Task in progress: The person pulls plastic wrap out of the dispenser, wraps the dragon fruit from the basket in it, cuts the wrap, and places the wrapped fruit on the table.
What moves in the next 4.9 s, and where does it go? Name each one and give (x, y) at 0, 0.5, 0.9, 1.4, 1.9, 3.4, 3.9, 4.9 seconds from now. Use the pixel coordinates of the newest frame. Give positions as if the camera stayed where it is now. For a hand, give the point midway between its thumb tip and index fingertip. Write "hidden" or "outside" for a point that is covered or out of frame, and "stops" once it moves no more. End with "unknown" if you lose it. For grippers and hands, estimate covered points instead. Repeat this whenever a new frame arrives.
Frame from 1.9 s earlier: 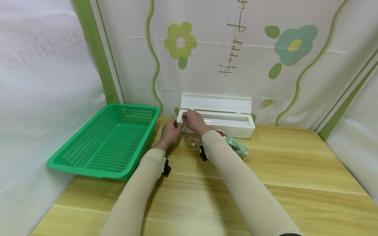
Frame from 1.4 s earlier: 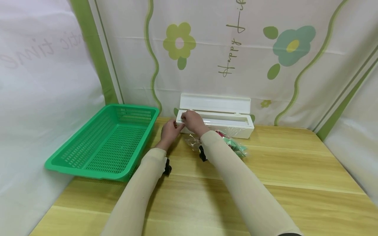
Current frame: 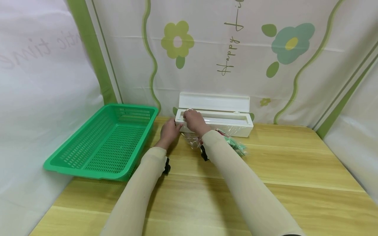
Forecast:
right hand: (184, 119) (188, 120) (192, 120) (195, 121) (194, 120) (210, 121) (213, 121) (225, 122)

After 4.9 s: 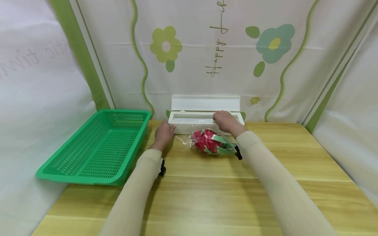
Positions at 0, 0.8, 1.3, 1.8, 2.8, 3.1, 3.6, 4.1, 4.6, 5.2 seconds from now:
right hand: (216, 122) (223, 122) (226, 122) (229, 122) (238, 122) (238, 122) (239, 122) (242, 122) stops

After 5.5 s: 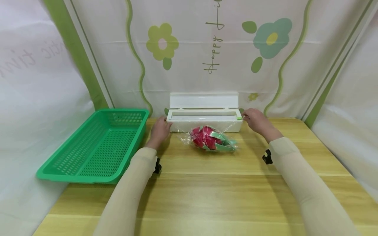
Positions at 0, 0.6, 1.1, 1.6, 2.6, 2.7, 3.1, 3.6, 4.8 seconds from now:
left hand: (169, 120) (177, 119) (180, 120) (179, 120) (178, 123) (178, 123) (179, 125) (179, 129) (178, 132)
right hand: (244, 117) (238, 119) (233, 120) (233, 121) (235, 123) (236, 124) (237, 126) (236, 131) (237, 136)

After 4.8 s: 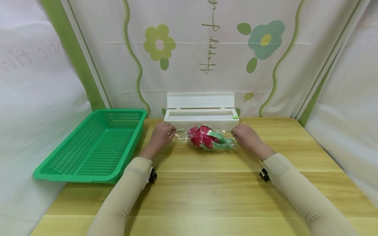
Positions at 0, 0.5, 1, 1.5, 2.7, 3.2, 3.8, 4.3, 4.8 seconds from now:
dragon fruit: (209, 137) (209, 137) (209, 137) (207, 137) (207, 137) (207, 139) (207, 143) stops
sheet of clear plastic wrap: (205, 135) (206, 135) (206, 136) (206, 137) (206, 137) (206, 138) (205, 142) stops
left hand: (175, 132) (181, 124) (193, 130) (192, 132) (190, 135) (187, 134) (183, 135) (184, 136) (188, 131)
right hand: (233, 135) (232, 130) (221, 134) (218, 137) (217, 137) (217, 137) (220, 142) (223, 145) (223, 145)

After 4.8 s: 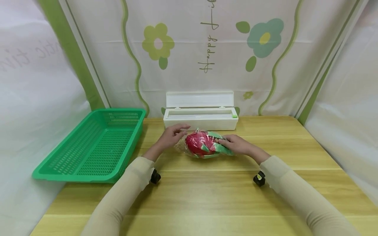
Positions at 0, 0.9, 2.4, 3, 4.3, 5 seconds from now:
left hand: (188, 130) (192, 140) (192, 138) (191, 138) (188, 141) (186, 146)
right hand: (223, 144) (223, 141) (226, 145) (228, 145) (230, 143) (226, 154)

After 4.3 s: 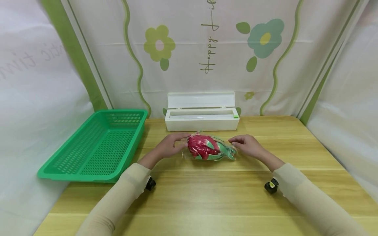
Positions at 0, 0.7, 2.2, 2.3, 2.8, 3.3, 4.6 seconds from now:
right hand: (231, 143) (227, 154) stops

